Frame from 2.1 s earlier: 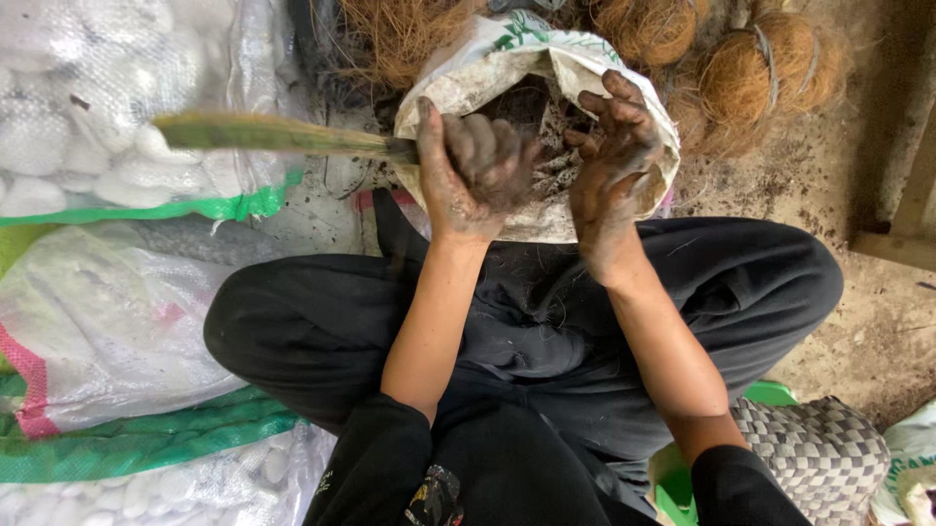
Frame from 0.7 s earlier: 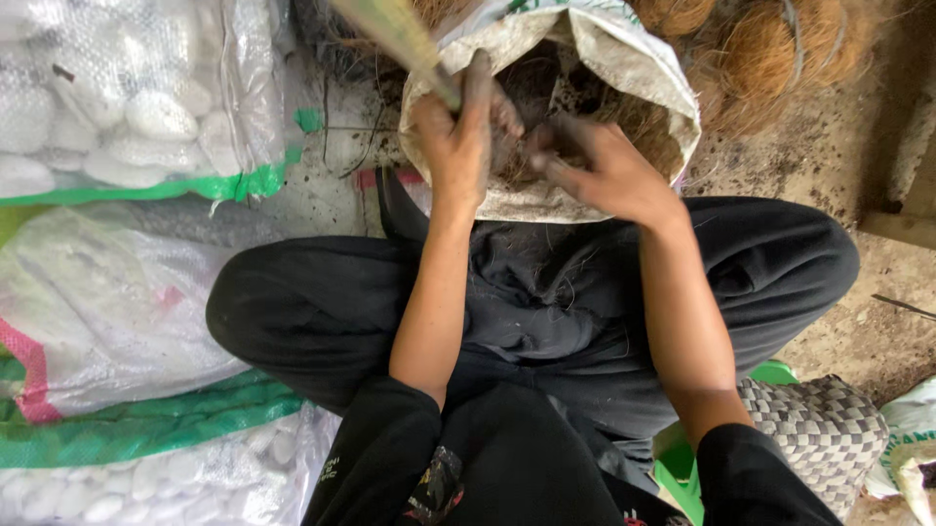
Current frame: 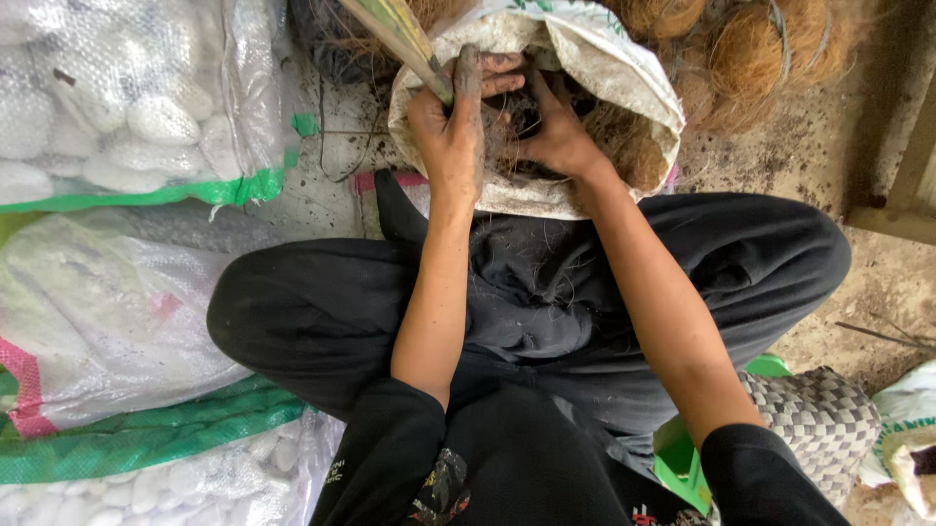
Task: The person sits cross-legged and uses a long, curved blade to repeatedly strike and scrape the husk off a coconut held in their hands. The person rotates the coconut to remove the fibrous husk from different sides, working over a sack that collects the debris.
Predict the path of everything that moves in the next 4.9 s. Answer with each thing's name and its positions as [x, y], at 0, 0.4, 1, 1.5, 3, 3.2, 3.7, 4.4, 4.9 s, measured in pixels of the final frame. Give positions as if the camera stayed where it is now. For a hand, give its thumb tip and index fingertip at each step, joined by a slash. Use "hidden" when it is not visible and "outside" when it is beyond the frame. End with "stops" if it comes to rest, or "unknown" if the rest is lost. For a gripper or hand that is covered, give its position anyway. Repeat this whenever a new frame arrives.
snake plant leaf with soil root ball: [429, 73] [431, 74] [426, 71] [505, 79] [474, 71] [491, 81] [500, 83] [500, 52] [485, 62]
left hand: [470, 68]/[493, 65] [472, 68]/[495, 71] [468, 63]/[488, 67] [561, 130]/[533, 58] [514, 82]/[509, 95] [543, 120]/[526, 85] [536, 103]/[528, 97] [508, 88]/[498, 33] [507, 87]/[511, 56]
right hand: [496, 151]/[533, 56] [500, 135]/[518, 76] [501, 125]/[517, 82] [610, 62]/[587, 62] [591, 133]/[584, 142] [579, 144]/[582, 127] [672, 98]/[656, 112] [537, 178]/[531, 103] [532, 137]/[557, 93]

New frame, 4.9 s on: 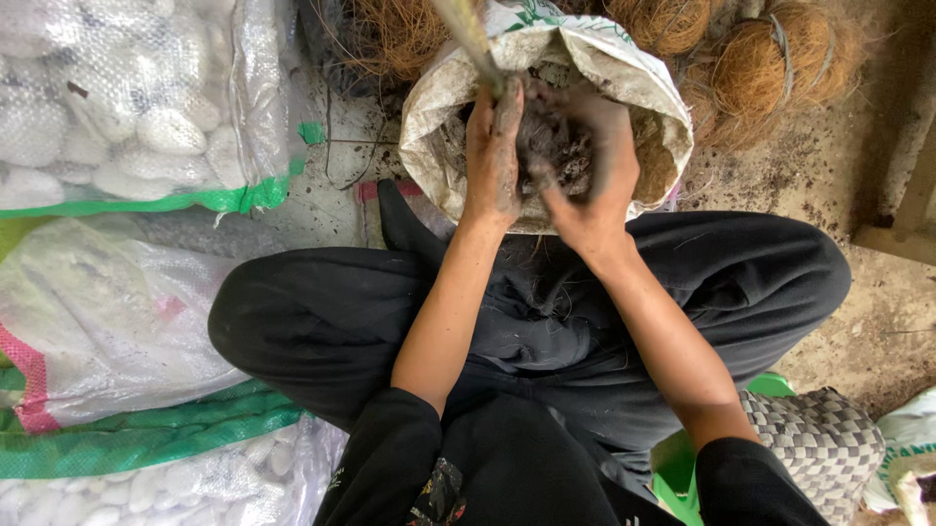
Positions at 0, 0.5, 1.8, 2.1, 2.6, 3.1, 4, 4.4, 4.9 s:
snake plant leaf with soil root ball: [490, 73] [501, 85] [540, 100] [487, 108] [445, 111] [448, 114] [419, 147] [432, 129] [424, 160]
left hand: [511, 98]/[517, 67] [547, 112]/[557, 81] [546, 153]/[540, 48] [541, 134]/[566, 85] [488, 115]/[522, 128] [551, 131]/[580, 84] [501, 139]/[520, 81] [534, 119]/[573, 99] [536, 129]/[554, 71]
right hand: [535, 148]/[560, 105] [569, 143]/[588, 109] [578, 138]/[555, 164] [643, 128]/[579, 93] [584, 179]/[573, 92] [557, 147]/[537, 155] [575, 154]/[537, 136] [564, 179]/[551, 144] [651, 143]/[589, 77]

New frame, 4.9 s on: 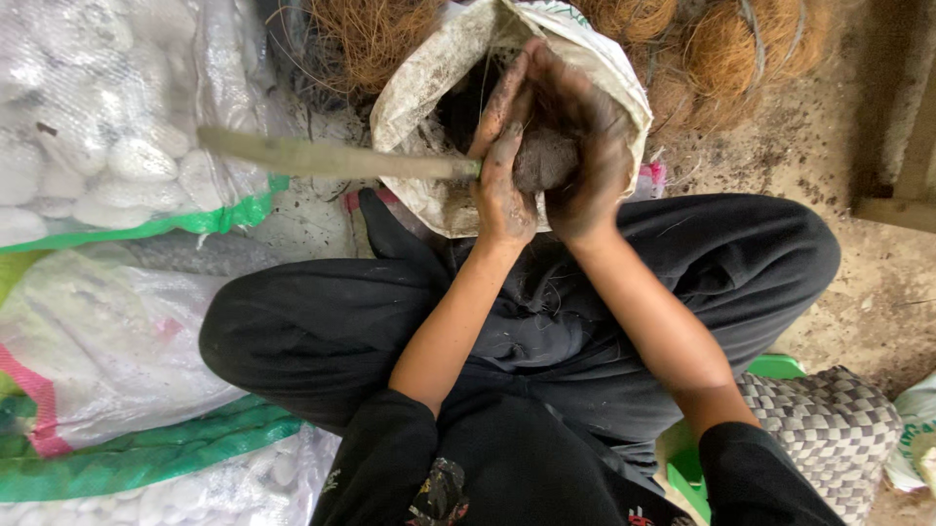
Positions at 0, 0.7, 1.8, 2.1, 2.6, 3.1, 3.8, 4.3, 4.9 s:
snake plant leaf with soil root ball: [402, 167] [401, 159] [413, 160] [400, 167] [445, 263] [414, 174] [411, 196] [398, 172] [400, 171]
left hand: [511, 127]/[526, 67] [478, 121]/[546, 77] [483, 119]/[546, 82] [495, 147]/[529, 82] [520, 154]/[503, 85] [511, 140]/[536, 79] [519, 140]/[480, 68] [521, 141]/[519, 81] [512, 145]/[506, 90]
right hand: [623, 133]/[558, 70] [541, 179]/[523, 155] [537, 180]/[518, 163] [564, 200]/[506, 168] [563, 131]/[526, 163] [593, 144]/[537, 117] [583, 159]/[537, 147] [601, 147]/[543, 87] [570, 168]/[541, 155]

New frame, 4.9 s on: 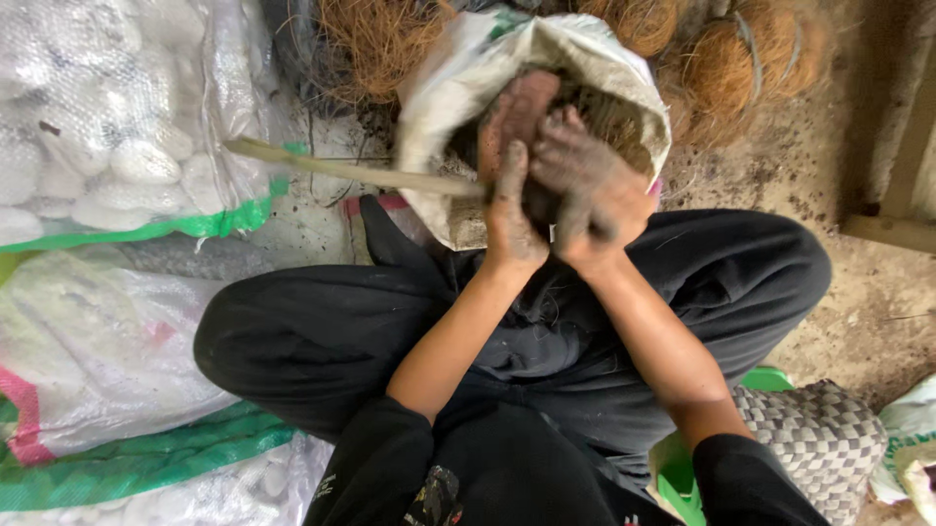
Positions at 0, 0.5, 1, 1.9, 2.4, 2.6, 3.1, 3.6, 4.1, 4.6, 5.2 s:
snake plant leaf with soil root ball: [402, 180] [396, 207] [397, 184] [410, 186] [442, 302] [417, 233] [421, 259] [409, 238] [399, 230] [404, 251] [418, 291]
left hand: [513, 156]/[508, 102] [530, 161]/[520, 86] [512, 144]/[520, 82] [512, 146]/[524, 92] [522, 174]/[515, 104] [509, 161]/[481, 89] [526, 173]/[486, 93] [513, 174]/[468, 97] [510, 173]/[486, 102] [512, 191]/[473, 104] [526, 186]/[495, 113]
right hand: [572, 181]/[543, 167] [582, 137]/[517, 131] [546, 199]/[519, 157] [545, 199]/[523, 167] [570, 136]/[516, 168] [590, 180]/[544, 166] [660, 161]/[574, 76] [584, 163]/[538, 156] [654, 184]/[575, 94] [577, 179]/[541, 156] [615, 144]/[538, 130]

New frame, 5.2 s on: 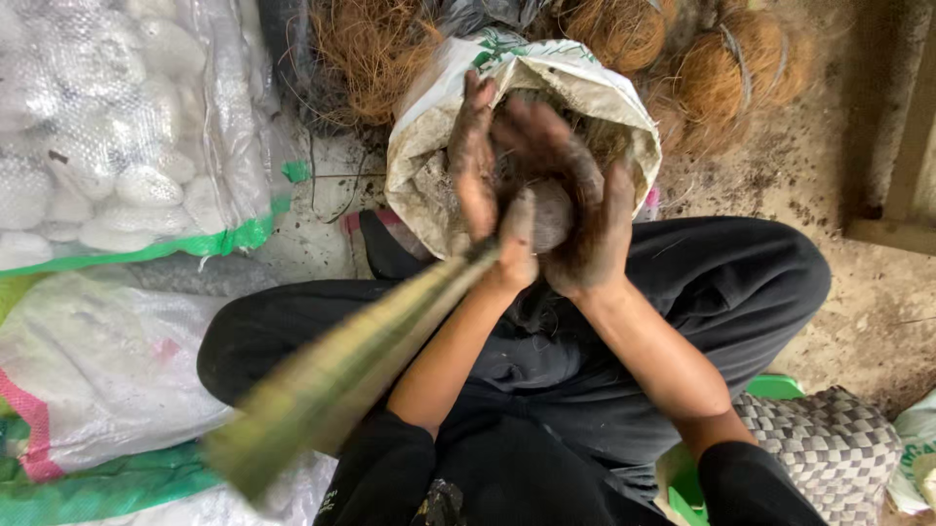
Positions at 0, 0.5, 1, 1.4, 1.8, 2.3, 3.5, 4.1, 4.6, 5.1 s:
snake plant leaf with soil root ball: [417, 304] [403, 212] [431, 304] [407, 235] [406, 253] [420, 215] [405, 191] [384, 207] [374, 232] [404, 250]
left hand: [520, 199]/[487, 129] [482, 172]/[540, 111] [515, 201]/[490, 130] [504, 168]/[498, 124] [585, 158]/[547, 92] [531, 183]/[501, 113] [523, 167]/[531, 107] [502, 168]/[487, 108] [489, 175]/[479, 118] [504, 183]/[491, 120]
right hand: [607, 155]/[532, 143] [530, 261]/[513, 228] [606, 150]/[526, 132] [588, 235]/[532, 205] [617, 211]/[545, 132] [605, 209]/[554, 176] [564, 237]/[522, 191] [565, 198]/[535, 196] [533, 198]/[520, 198] [570, 198]/[543, 192]

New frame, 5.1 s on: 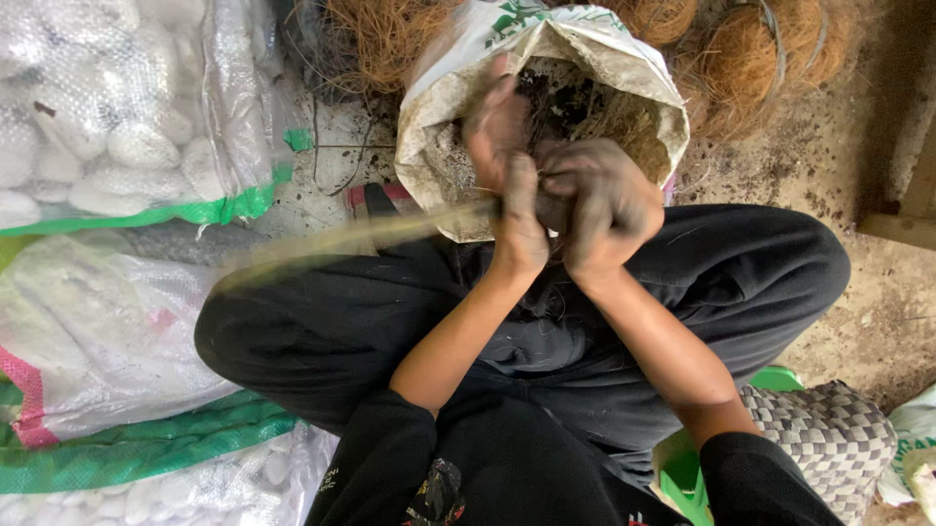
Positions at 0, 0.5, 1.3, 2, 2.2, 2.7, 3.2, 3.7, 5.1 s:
snake plant leaf with soil root ball: [409, 226] [442, 269] [440, 111] [390, 94] [353, 93] [369, 94] [366, 120] [368, 141] [426, 195]
left hand: [518, 160]/[507, 92] [537, 166]/[529, 84] [487, 126]/[499, 91] [479, 92]/[490, 64] [464, 106]/[487, 66] [482, 100]/[516, 82] [469, 105]/[529, 75] [474, 115]/[510, 98] [520, 135]/[530, 118]
right hand: [585, 179]/[557, 171] [602, 145]/[534, 153] [517, 125]/[552, 71] [529, 130]/[543, 88] [549, 125]/[567, 94] [616, 157]/[623, 122] [547, 195]/[536, 172] [509, 206]/[505, 128] [577, 141]/[561, 94]

